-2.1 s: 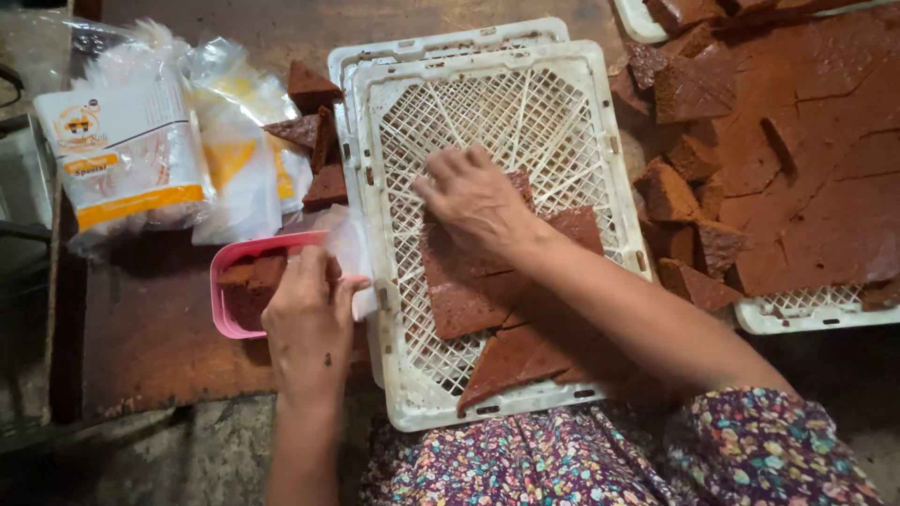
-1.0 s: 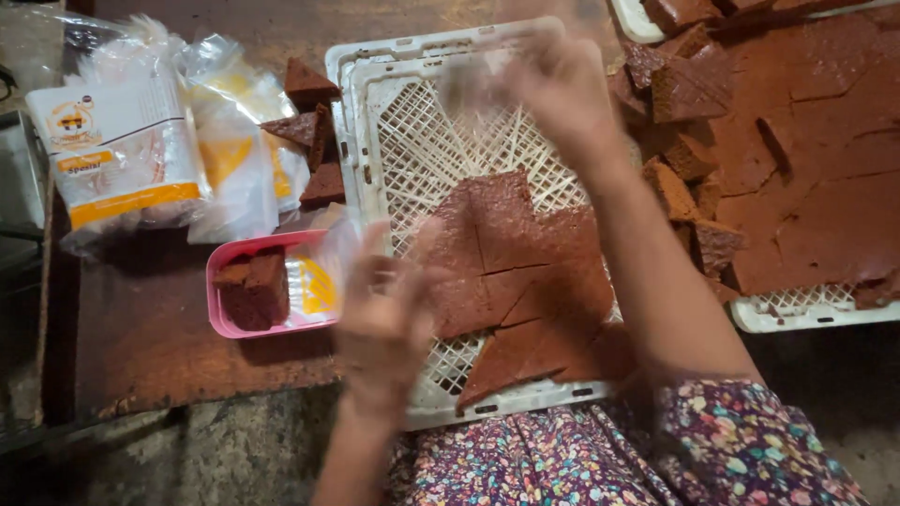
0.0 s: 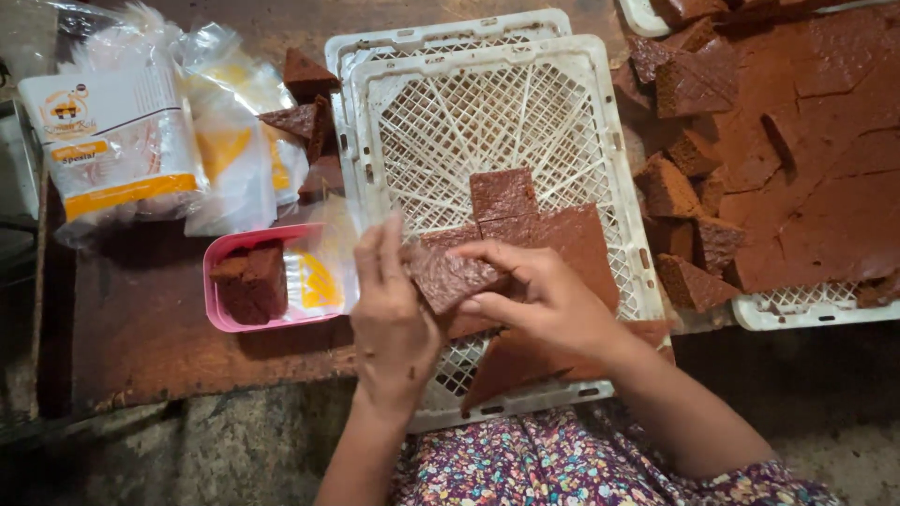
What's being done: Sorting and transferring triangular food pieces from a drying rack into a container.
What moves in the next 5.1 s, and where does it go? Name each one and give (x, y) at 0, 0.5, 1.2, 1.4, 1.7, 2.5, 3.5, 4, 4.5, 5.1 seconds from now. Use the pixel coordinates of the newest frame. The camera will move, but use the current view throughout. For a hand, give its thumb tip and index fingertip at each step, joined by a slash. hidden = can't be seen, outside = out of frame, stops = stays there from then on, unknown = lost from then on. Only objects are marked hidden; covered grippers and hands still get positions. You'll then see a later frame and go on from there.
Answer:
triangular brown cake piece: (450, 275) (433, 225) hidden hidden hidden hidden hidden hidden hidden hidden
triangular brown cake piece: (492, 187) (492, 187) (499, 194) (515, 192) (473, 276) hidden hidden hidden hidden hidden
triangular brown cake piece: (515, 205) (515, 205) (515, 205) (515, 205) (515, 205) (503, 213) (476, 213) hidden hidden hidden
triangular brown cake piece: hidden hidden (444, 247) (444, 247) (444, 247) (444, 247) (444, 247) (460, 248) (479, 248) (556, 75)
small clear plastic bag: (401, 253) (443, 228) hidden hidden hidden hidden hidden hidden hidden hidden
small clear plastic bag: hidden hidden (329, 260) (335, 256) (378, 235) hidden hidden hidden hidden hidden
small clear plastic bag: hidden hidden hidden hidden hidden (336, 254) (480, 211) hidden hidden hidden
small clear plastic bag: hidden hidden hidden hidden hidden hidden hidden (330, 254) (348, 238) (533, 71)
left hand: (435, 283)/(391, 209) (483, 304)/(489, 251) (348, 268)/(343, 259) (332, 294)/(338, 268) (423, 300)/(423, 212) (349, 270)/(339, 273) (512, 292)/(527, 262) (353, 276)/(338, 274) (392, 287)/(390, 225) (438, 266)/(455, 239)
right hand: (469, 313)/(450, 258) (451, 172)/(432, 214) (492, 188)/(509, 170) (517, 191)/(525, 172) (487, 312)/(481, 258) (524, 233)/(506, 182) (487, 235)/(481, 180) (469, 266)/(399, 266) (513, 268)/(478, 220) (548, 70)/(569, 43)

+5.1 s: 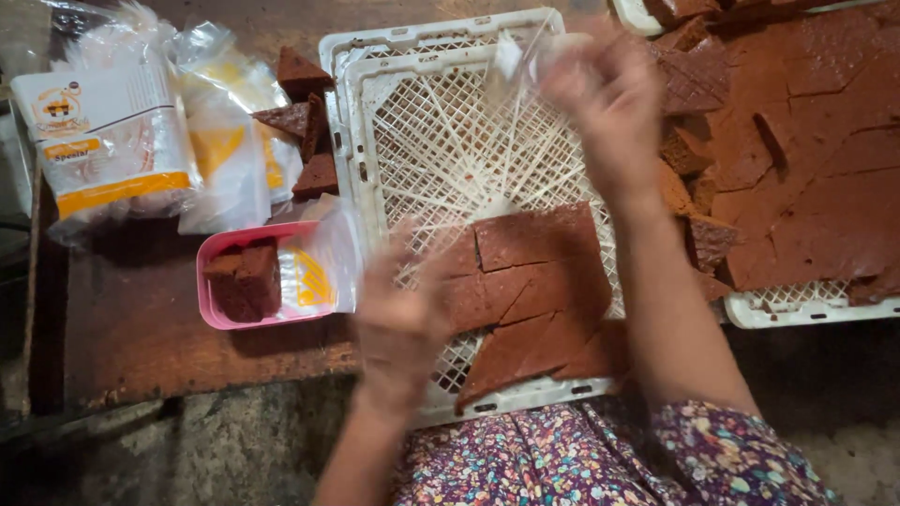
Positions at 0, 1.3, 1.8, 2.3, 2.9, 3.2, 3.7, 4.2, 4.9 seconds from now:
triangular brown cake piece: (458, 256) (460, 204) hidden hidden hidden hidden hidden hidden hidden
triangular brown cake piece: (495, 232) hidden (490, 245) (492, 263) (505, 192) hidden hidden hidden hidden
triangular brown cake piece: (520, 250) hidden hidden hidden hidden (500, 234) (476, 281) (526, 176) hidden
triangular brown cake piece: (558, 221) (558, 221) (558, 221) (558, 221) (558, 221) (558, 221) (558, 221) (558, 221) (513, 181)
triangular brown cake piece: (577, 242) (577, 242) (577, 242) (577, 242) (577, 242) (577, 242) (577, 242) (577, 242) (554, 201)
small clear plastic bag: hidden hidden (328, 248) (367, 233) (508, 198) hidden hidden hidden hidden
small clear plastic bag: hidden hidden hidden hidden hidden (327, 253) (369, 235) (523, 192) hidden
left hand: (432, 260)/(448, 232) (494, 275)/(524, 253) (350, 268)/(327, 276) (409, 286)/(408, 225) (507, 297)/(513, 259) (332, 282)/(329, 238) (400, 287)/(401, 233) (470, 296)/(501, 248) (322, 291)/(331, 262)
right hand: (541, 63)/(562, 37) (493, 212)/(482, 202) (515, 244)/(482, 223) (512, 299)/(495, 235) (516, 147)/(498, 148) (495, 241)/(498, 210) (491, 314)/(467, 268) (528, 159)/(522, 160) (547, 222)/(561, 169)

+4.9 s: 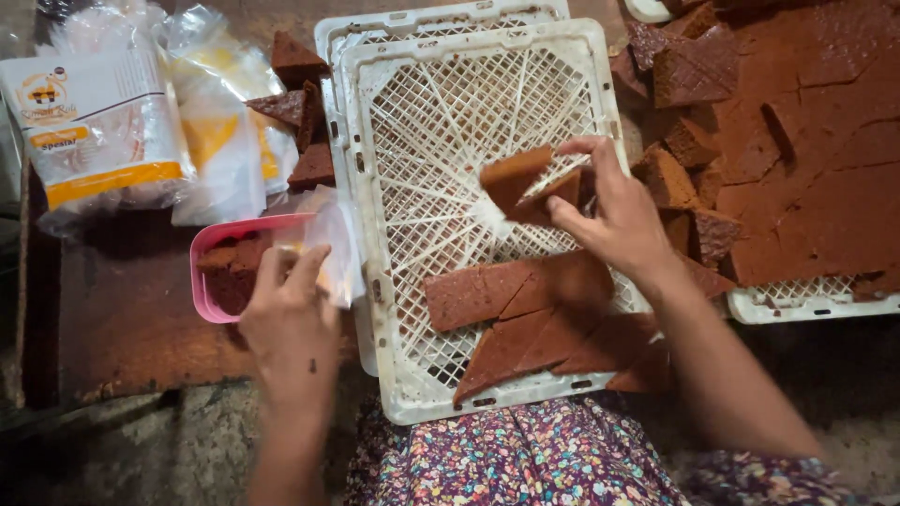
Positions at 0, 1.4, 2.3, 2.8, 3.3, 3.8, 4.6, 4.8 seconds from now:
triangular brown cake piece: (557, 197) (454, 185) (476, 250) (426, 229) hidden hidden hidden hidden
triangular brown cake piece: (447, 292) (447, 292) (447, 292) (447, 292) (447, 292) (489, 235) (481, 239) hidden
small clear plastic bag: hidden (321, 247) (400, 246) (433, 226) hidden hidden hidden hidden
small clear plastic bag: hidden hidden hidden hidden (327, 242) (322, 245) (495, 246) hidden
left hand: (319, 287)/(327, 257) (333, 263)/(325, 265) (409, 278)/(411, 227) (463, 292)/(470, 219) (361, 279)/(326, 215) (327, 287)/(314, 271) (516, 313)/(544, 282) (354, 259)/(326, 198)
right hand: (549, 218)/(565, 163) (448, 223)/(462, 179) (493, 256)/(506, 233) (463, 293)/(465, 291) (592, 7)/outside (480, 262)/(487, 217) (497, 249)/(491, 229) (586, 71)/(657, 7)

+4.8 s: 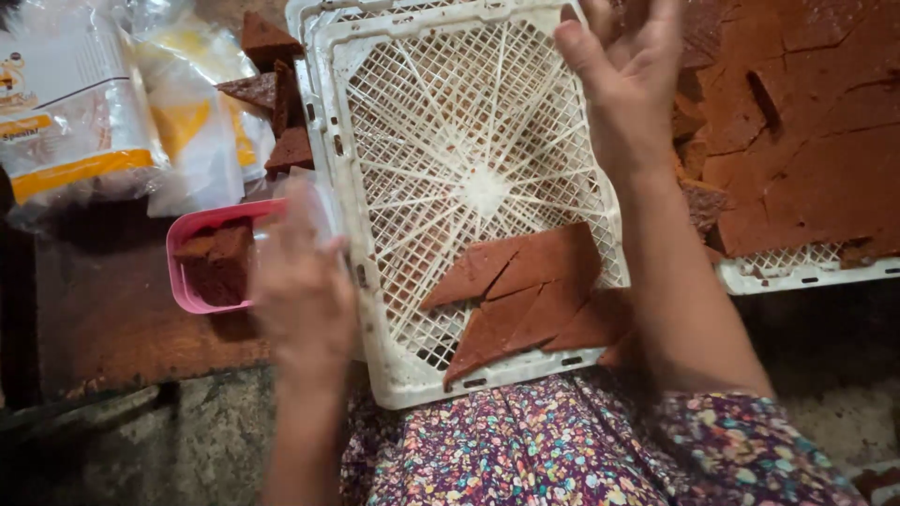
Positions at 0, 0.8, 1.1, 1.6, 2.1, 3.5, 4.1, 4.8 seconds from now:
triangular brown cake piece: (456, 284) (472, 171) (457, 198) (440, 177) (482, 241) outside hidden hidden
triangular brown cake piece: (492, 260) (492, 260) (492, 260) (492, 260) (492, 260) (492, 260) (455, 212) hidden
small clear plastic bag: hidden (306, 229) (300, 222) (423, 279) (430, 214) (569, 2) hidden hidden
left hand: (333, 240)/(298, 176) (302, 259)/(293, 242) (311, 268)/(319, 231) (503, 310)/(506, 285) (454, 260)/(466, 225) (333, 235)/(269, 184) (323, 276)/(335, 244) (322, 237)/(312, 183)
right hand: (559, 29)/outside (482, 194)/(485, 154) (495, 229)/(458, 180) (477, 211)/(480, 186) (481, 269)/(496, 240) (592, 24)/outside (486, 210)/(466, 187) (512, 100)/outside

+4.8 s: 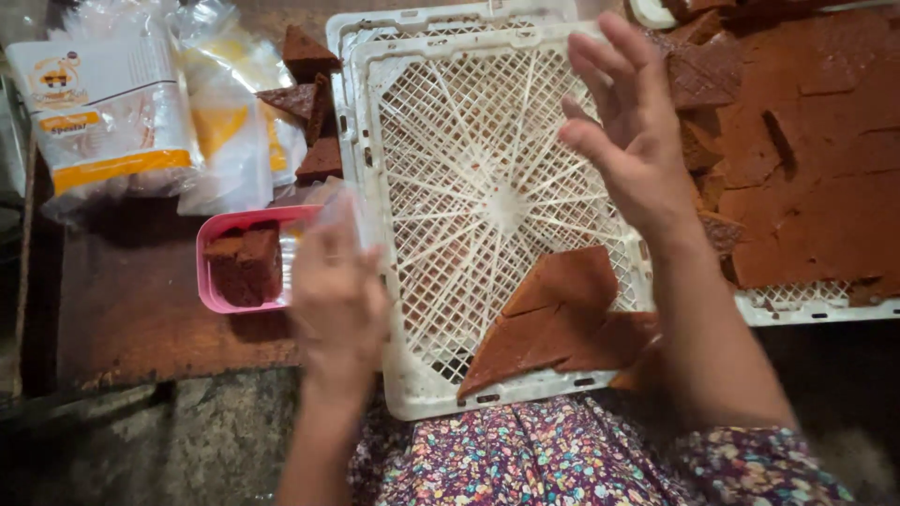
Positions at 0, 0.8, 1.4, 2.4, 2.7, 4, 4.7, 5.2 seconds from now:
triangular brown cake piece: (534, 288) (532, 195) (556, 294) hidden hidden hidden hidden hidden
triangular brown cake piece: (577, 268) (577, 268) (577, 268) (557, 217) (523, 270) hidden hidden hidden
triangular brown cake piece: hidden hidden hidden hidden (604, 249) (567, 245) (538, 276) (517, 227)
small clear plastic bag: hidden (350, 221) (553, 298) hidden hidden hidden hidden hidden
small clear plastic bag: hidden hidden hidden (329, 228) (365, 217) hidden hidden hidden
small clear plastic bag: hidden hidden hidden hidden hidden (341, 208) (450, 239) (529, 247)
left hand: (358, 246)/(357, 194) (400, 269)/(399, 219) (580, 372)/(574, 302) (346, 257)/(345, 246) (420, 283)/(435, 216) (368, 271)/(376, 228) (446, 265)/(466, 264) (549, 295)/(571, 274)
right hand: (560, 130)/(607, 28) (532, 216)/(553, 151) (533, 296)/(511, 298) (548, 254)/(557, 212) (561, 285)/(506, 259) (582, 286)/(562, 220) (563, 300)/(545, 252) (536, 223)/(529, 221)

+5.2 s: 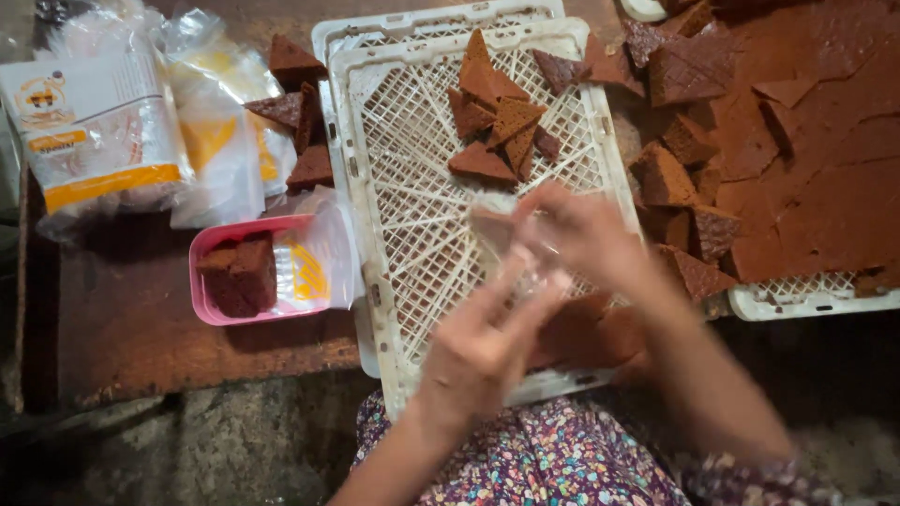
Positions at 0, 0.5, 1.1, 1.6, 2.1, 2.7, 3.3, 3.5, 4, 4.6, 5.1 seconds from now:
triangular brown cake piece: (486, 353) (481, 353) (528, 254) (495, 269) (539, 266) (478, 223) hidden hidden hidden hidden hidden
triangular brown cake piece: (785, 91) (785, 91) (785, 91) (785, 91) (785, 91) (785, 91) (779, 92) (778, 92) (677, 119) (520, 239) hidden
thin brown cake wedge: (776, 128) (776, 128) (776, 128) (776, 128) (776, 128) (776, 128) (776, 128) (743, 140) (656, 171) (499, 275) (497, 274)
small clear plastic bag: hidden (327, 239) (320, 249) (370, 228) (429, 243) (487, 213) hidden hidden hidden hidden hidden
left hand: (539, 299)/(559, 278) (350, 269)/(331, 272) (326, 273)/(309, 243) (425, 282)/(428, 233) (490, 292)/(489, 225) (514, 283)/(513, 225) (346, 278)/(333, 221) (335, 276)/(321, 264) (332, 279)/(320, 275) (319, 284)/(341, 256) (319, 282)/(334, 262)
right hand: (525, 225)/(518, 224) (487, 347)/(475, 323) (523, 229)/(545, 185) (512, 292)/(524, 253) (523, 291)/(531, 248) (497, 292)/(507, 263) (752, 101)/(800, 12) (764, 112)/(790, 78) (690, 162)/(682, 103) (520, 249)/(506, 232) (508, 286)/(506, 256)

